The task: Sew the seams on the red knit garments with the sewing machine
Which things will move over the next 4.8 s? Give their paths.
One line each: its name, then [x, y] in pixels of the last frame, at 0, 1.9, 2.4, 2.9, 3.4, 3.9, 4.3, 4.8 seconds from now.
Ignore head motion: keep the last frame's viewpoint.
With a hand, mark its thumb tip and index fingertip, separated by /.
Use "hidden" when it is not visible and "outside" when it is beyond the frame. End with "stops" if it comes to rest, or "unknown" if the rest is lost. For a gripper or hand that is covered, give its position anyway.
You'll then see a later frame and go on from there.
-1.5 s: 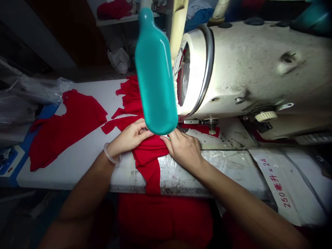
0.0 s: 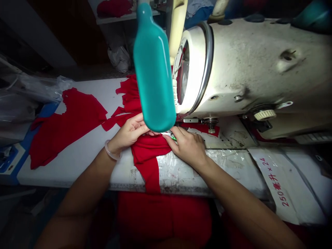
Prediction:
red knit garment: [148, 147] hidden hidden [162, 91] stops
green thread snips: [170, 136] [293, 156] stops
red fabric panel with straps: [67, 124] [67, 124] [67, 124] [67, 124] [66, 124] [161, 162] [144, 169] [142, 159]

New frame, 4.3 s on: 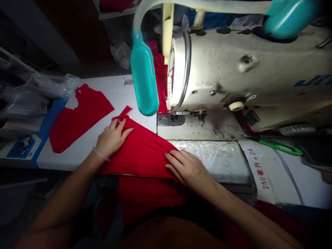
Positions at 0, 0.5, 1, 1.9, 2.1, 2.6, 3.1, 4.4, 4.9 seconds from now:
red fabric panel with straps: [143, 154] [142, 147] [140, 150] [169, 155] [170, 148] [173, 148] stops
red knit fabric piece: hidden hidden hidden hidden hidden [161, 200] [152, 209] [151, 218] [152, 215]
left hand: [132, 131]/[127, 120] [135, 110]/[135, 100] [148, 103]/[145, 103] [146, 154]/[144, 123] [152, 152]/[155, 125] [148, 208]/[149, 192] unknown
right hand: [168, 164]/[167, 157] [153, 167]/[164, 136] [150, 168]/[160, 137] [216, 170]/[222, 161] [190, 154]/[191, 152] [188, 193]/[187, 192] [173, 188]/[170, 178] [184, 189]/[180, 191] unknown

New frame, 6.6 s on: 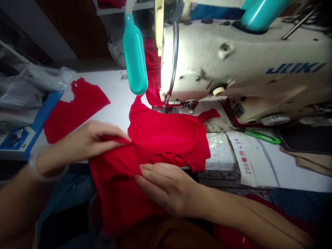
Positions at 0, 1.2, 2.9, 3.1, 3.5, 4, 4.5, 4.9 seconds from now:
red fabric panel with straps: [169, 137] [166, 139] [170, 127] [170, 127] [169, 129] [172, 133] stops
red knit fabric piece: [122, 183] [123, 123] [120, 109] [119, 111] [120, 111] [137, 148] [144, 144] [144, 146]
left hand: [127, 144]/[133, 144] [161, 119]/[165, 114] [161, 116]/[165, 115] [160, 117]/[165, 116] [160, 116]/[165, 116] [165, 125]/[167, 124] [165, 126]/[167, 119] [164, 123]/[166, 122]
right hand: [150, 186]/[138, 181] [169, 137]/[163, 136] unknown

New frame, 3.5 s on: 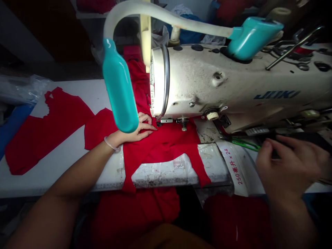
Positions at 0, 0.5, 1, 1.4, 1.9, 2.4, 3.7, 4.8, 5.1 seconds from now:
red fabric panel with straps: [162, 144] [164, 147] [162, 148] [163, 148] [155, 145] [156, 156] [153, 156] [157, 152] [155, 150]
red knit fabric piece: [106, 129] [128, 171] [136, 167] [137, 169] [130, 169] [134, 180] [130, 176] [138, 169] [138, 165]
left hand: [151, 131]/[156, 130] [157, 141]/[159, 138] [157, 142]/[159, 134] [156, 138]/[158, 136] [144, 186]/[148, 173] [141, 155]/[145, 147] [154, 206]/[151, 174] [150, 178]/[160, 173] [149, 178]/[160, 172]
right hand: [256, 144]/[256, 137] [170, 127]/[169, 123] [164, 139]/[161, 128] [160, 148]/[157, 145] [182, 149]/[169, 149] [143, 203]/[142, 192] [148, 205]/[146, 205] [170, 189]/[167, 183] [171, 167]/[163, 157]

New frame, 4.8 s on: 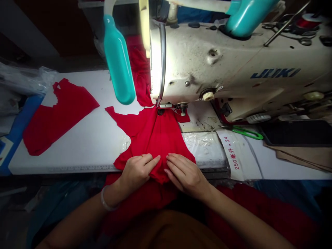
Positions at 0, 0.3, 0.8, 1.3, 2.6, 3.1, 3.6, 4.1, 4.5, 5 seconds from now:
red fabric panel with straps: [157, 138] [155, 136] [159, 138] [160, 133] [159, 138] [157, 134] [157, 133] [158, 132] [160, 129] [157, 121]
red knit fabric piece: [137, 149] [138, 147] [138, 142] [140, 126] [141, 87] [141, 87] [141, 87] [141, 87] [141, 87] hidden
left hand: [149, 160]/[159, 156] [148, 161]/[159, 156] [149, 150]/[158, 142] [152, 131]/[158, 125] [152, 132]/[151, 133] [159, 148]/[162, 146] [159, 149]/[162, 147] [154, 144]/[159, 141] [154, 130]/[158, 127] [150, 115]/[155, 111]
right hand: [168, 170]/[165, 164] [169, 151]/[162, 142] [172, 129]/[162, 123] [195, 148]/[194, 155] [149, 189]/[146, 165] [149, 186]/[146, 166] [150, 186]/[146, 166] [152, 177]/[151, 158] [150, 158]/[149, 141] [147, 142]/[146, 128]

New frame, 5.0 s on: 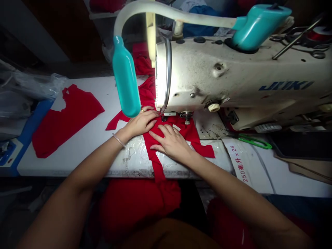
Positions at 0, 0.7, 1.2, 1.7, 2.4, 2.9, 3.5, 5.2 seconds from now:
red fabric panel with straps: [161, 128] [165, 130] [166, 130] [168, 128] [169, 126] [146, 95] stops
red fabric panel with straps: [66, 120] [66, 120] [66, 120] [66, 120] [66, 120] [66, 120] [90, 139] [154, 155]
left hand: [155, 121]/[159, 118] [165, 140]/[163, 131] [161, 132]/[163, 130] [157, 132]/[163, 129] [156, 126]/[155, 117] [117, 102]/[113, 100] [123, 143]/[123, 139] [147, 133]/[141, 128]
right hand: [151, 149]/[150, 135] [173, 137]/[165, 126] [171, 143]/[162, 136] [292, 137]/[294, 125] [183, 137]/[186, 124] unknown

